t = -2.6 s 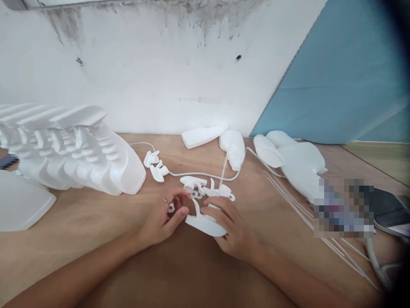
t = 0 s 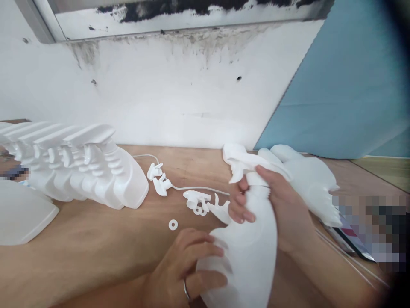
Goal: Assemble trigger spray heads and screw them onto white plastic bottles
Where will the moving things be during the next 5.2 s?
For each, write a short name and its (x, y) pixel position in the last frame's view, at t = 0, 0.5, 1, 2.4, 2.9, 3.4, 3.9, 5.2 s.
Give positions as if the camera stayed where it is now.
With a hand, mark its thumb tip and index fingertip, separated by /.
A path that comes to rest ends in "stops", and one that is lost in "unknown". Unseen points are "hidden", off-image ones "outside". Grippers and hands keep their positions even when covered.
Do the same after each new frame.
white plastic bottle: (245, 252) (206, 264) (217, 265) (208, 275) (207, 274) (207, 273) (207, 266) (209, 260)
white trigger spray head: (251, 164) (204, 172) (206, 170) (202, 180) (202, 182) (202, 181) (200, 181) (212, 172)
left hand: (218, 305)/(227, 274) (198, 161)/(201, 162) (200, 166)/(205, 164) (198, 176)/(203, 176) (197, 176)/(199, 178) (199, 177)/(195, 181) (197, 174)/(193, 178) (179, 187)/(175, 175)
right hand: (254, 167)/(249, 190) (211, 172)/(199, 195) (217, 180)/(197, 189) (207, 197)/(197, 205) (206, 193)/(196, 206) (207, 189)/(195, 206) (204, 194)/(203, 213) (202, 180)/(198, 197)

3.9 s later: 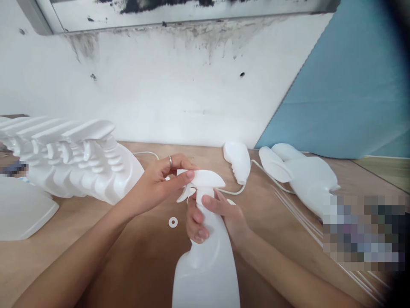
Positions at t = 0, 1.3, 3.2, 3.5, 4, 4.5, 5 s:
white plastic bottle: (207, 265) (208, 258) (30, 219) stops
white trigger spray head: (201, 181) (213, 171) hidden hidden hidden hidden hidden
white trigger spray head: (156, 168) (156, 168) (156, 168) (156, 168) (156, 168) (164, 178) (165, 181)
white trigger spray head: (164, 184) (164, 184) (164, 184) (164, 184) (170, 183) (175, 201) (173, 203)
small white ring gasket: (173, 222) (173, 222) (173, 222) (173, 222) (179, 224) (192, 232) (198, 238)
left hand: (198, 173)/(194, 177) (180, 186)/(175, 174) unknown
right hand: (205, 194)/(203, 213) (202, 179)/(199, 196) (210, 240)/(198, 239) (198, 252)/(180, 234) (195, 257)/(174, 236) (197, 241)/(184, 230) (200, 238)/(192, 237)

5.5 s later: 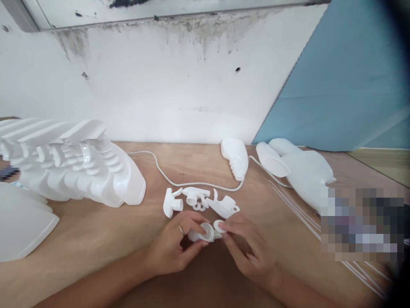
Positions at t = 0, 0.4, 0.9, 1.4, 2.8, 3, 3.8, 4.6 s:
small white ring gasket: (219, 226) (202, 229) (202, 227) (202, 229) hidden hidden hidden hidden
thin white dip tube: hidden hidden hidden hidden (295, 222) (288, 221) (296, 169) (225, 170)
left hand: (202, 243)/(205, 235) (201, 237)/(202, 225) (200, 240)/(206, 227) (199, 238)/(204, 234) (200, 242)/(204, 228) (201, 243)/(204, 229) (202, 243)/(206, 223) (203, 244)/(204, 227)
right hand: (228, 232)/(221, 229) (213, 236)/(202, 229) (208, 237)/(200, 226) (208, 236)/(201, 234) (278, 187)/(280, 185) (268, 184)/(275, 190) (261, 189)/(249, 195) (224, 176)/(225, 209)

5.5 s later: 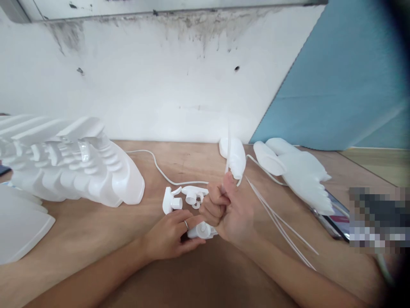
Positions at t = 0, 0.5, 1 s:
thin white dip tube: (227, 167) (222, 175) (207, 179)
left hand: (203, 242)/(204, 224) (203, 242)/(202, 229) (203, 241)/(199, 234)
right hand: (226, 173)/(225, 206) (223, 183)/(222, 212) (213, 192)/(215, 223)

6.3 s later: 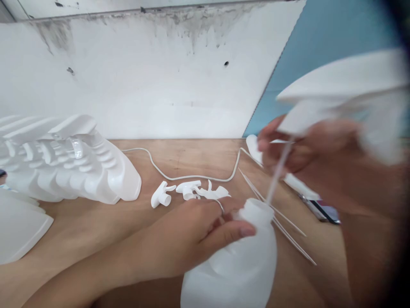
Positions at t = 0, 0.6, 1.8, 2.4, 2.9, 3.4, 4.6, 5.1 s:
white plastic bottle: hidden (202, 263) (200, 254) (194, 260) (193, 261) (198, 263) hidden hidden
white trigger spray head: hidden (211, 178) (194, 168) (190, 171) (190, 171) (195, 172) hidden hidden
left hand: (253, 226)/(224, 239) (204, 204)/(181, 197) (189, 164)/(192, 160) (187, 168)/(193, 164) (188, 169)/(194, 165) (190, 170)/(196, 165) unknown

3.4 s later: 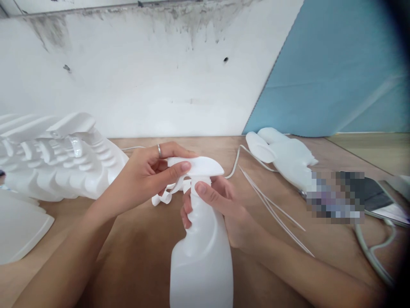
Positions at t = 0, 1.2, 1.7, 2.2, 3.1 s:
white plastic bottle: (202, 257) hidden hidden (25, 226) (25, 226)
white trigger spray head: (161, 198) (161, 198) (161, 198) (161, 198) (203, 215)
small white ring gasket: hidden hidden (197, 195) (197, 195) (208, 208)
right hand: (196, 182)/(193, 189) (210, 212)/(200, 187) (206, 235)/(198, 216) (205, 222)/(196, 215) (218, 202)/(214, 203)

